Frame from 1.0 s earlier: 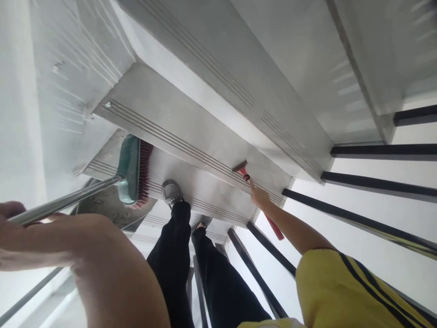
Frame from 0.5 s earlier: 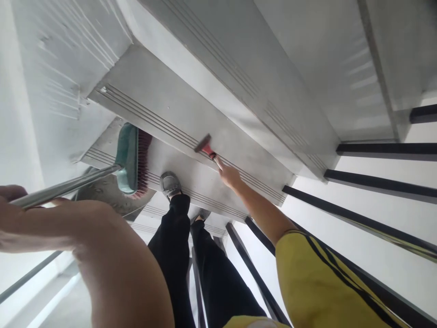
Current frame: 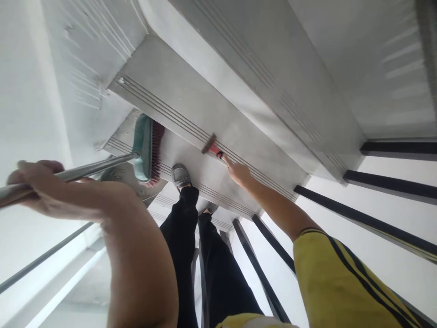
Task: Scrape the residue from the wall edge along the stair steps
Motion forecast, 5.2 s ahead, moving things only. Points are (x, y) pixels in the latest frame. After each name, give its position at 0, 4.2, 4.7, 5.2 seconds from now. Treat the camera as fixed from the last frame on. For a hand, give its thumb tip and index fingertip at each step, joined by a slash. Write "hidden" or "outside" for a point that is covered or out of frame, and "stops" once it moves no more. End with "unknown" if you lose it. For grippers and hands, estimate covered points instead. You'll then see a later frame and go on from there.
red-handled scraper: (226, 160) (230, 128) (191, 99) (172, 86)
green broom with metal handle: (102, 166) outside outside hidden
left hand: (21, 184)/(19, 186) outside outside unknown
right hand: (228, 167)/(226, 155) (220, 118)/(230, 124) (173, 74)/(186, 88) (157, 59)/(168, 77)

